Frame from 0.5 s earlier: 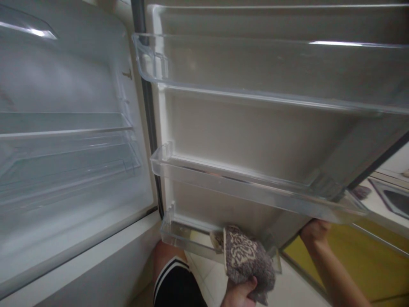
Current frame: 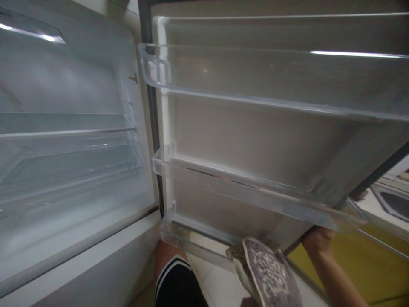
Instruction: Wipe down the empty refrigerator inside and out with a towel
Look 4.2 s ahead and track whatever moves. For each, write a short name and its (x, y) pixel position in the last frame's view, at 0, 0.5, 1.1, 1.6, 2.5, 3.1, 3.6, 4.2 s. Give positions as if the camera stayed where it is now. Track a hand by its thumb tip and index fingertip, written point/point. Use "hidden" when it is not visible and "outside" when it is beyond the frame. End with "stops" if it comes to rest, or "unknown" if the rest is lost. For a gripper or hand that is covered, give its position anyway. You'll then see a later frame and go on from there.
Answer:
brown patterned towel: (215, 269) (156, 278) outside outside outside (213, 256) (213, 264) (213, 253)
refrigerator door with clear shelves: hidden (244, 159) (244, 159) (244, 159) (244, 159) (244, 159) (254, 151) (256, 151)

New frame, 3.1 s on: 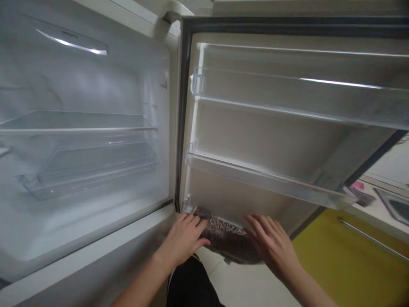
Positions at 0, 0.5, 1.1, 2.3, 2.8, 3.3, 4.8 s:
brown patterned towel: (227, 239) (225, 248) (226, 238) (208, 237) (238, 248) hidden (294, 254)
refrigerator door with clear shelves: (272, 145) (272, 143) (273, 143) (267, 143) (265, 144) (262, 146) (270, 147)
left hand: (206, 238)/(206, 221) (201, 238)/(203, 225) (194, 235)/(198, 228) (182, 226)/(190, 227) (190, 234)/(195, 225) (227, 240)/(222, 236) (226, 239)/(217, 236)
right hand: (246, 227)/(242, 214) (238, 251)/(237, 244) (251, 257)/(249, 256) (233, 243)/(230, 240) (284, 253)/(272, 244) unknown

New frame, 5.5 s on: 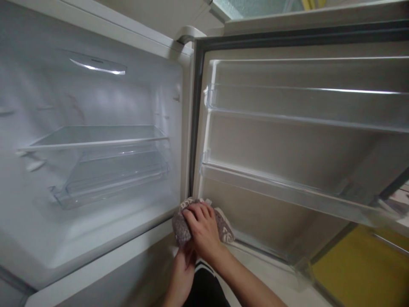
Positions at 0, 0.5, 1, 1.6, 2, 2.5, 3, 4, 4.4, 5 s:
brown patterned towel: (201, 223) (218, 226) (230, 210) (246, 196) (288, 217) (236, 210) (236, 226) (288, 187) (271, 196) (278, 194)
refrigerator door with clear shelves: (284, 158) (286, 157) (286, 155) (284, 157) (275, 154) (283, 158) (282, 159) (292, 164) (293, 160) (290, 159)
left hand: (195, 251)/(199, 243) (193, 239)/(195, 227) (219, 241)/(216, 241) (218, 242)/(216, 242) (220, 242)/(218, 242) (221, 240)/(220, 240) (228, 248)/(223, 228) (226, 136)/(227, 132) (250, 182)/(227, 176) (187, 196)/(181, 184)
right hand: (186, 229)/(181, 217) (224, 227)/(217, 214) (209, 218)/(205, 220) (242, 199)/(231, 192) (296, 219)/(286, 206) (234, 211)/(225, 204) (250, 223)/(231, 211) (353, 163)/(349, 171) (299, 186)/(298, 184) (307, 211)/(308, 205)

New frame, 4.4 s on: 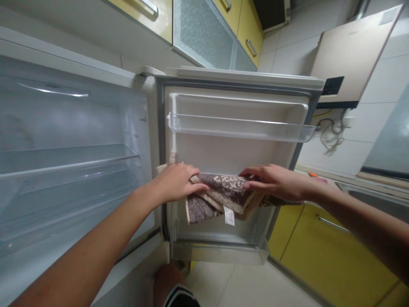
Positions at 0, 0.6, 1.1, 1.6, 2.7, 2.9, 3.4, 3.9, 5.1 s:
brown patterned towel: (225, 194) (232, 192) (211, 182) (249, 186) (252, 186) (247, 184) (223, 181) (206, 182) (104, 304)
refrigerator door with clear shelves: (235, 165) (236, 164) (233, 166) (235, 164) (227, 164) (229, 162) (233, 163) (235, 164) (238, 173)
left hand: (209, 186)/(193, 184) (157, 210)/(152, 199) (187, 252)/(185, 249) (188, 254)/(188, 246) (192, 248)/(186, 248) (190, 246)/(188, 247) (190, 250)/(191, 242) (194, 250)/(187, 244) unknown
right hand: (241, 183)/(244, 182) (250, 201)/(252, 197) (194, 181)/(191, 182) (257, 187)/(256, 188) (274, 187)/(272, 187) (264, 185)/(262, 186) (220, 178)/(215, 181) (181, 176)/(180, 182) (142, 271)/(132, 254)

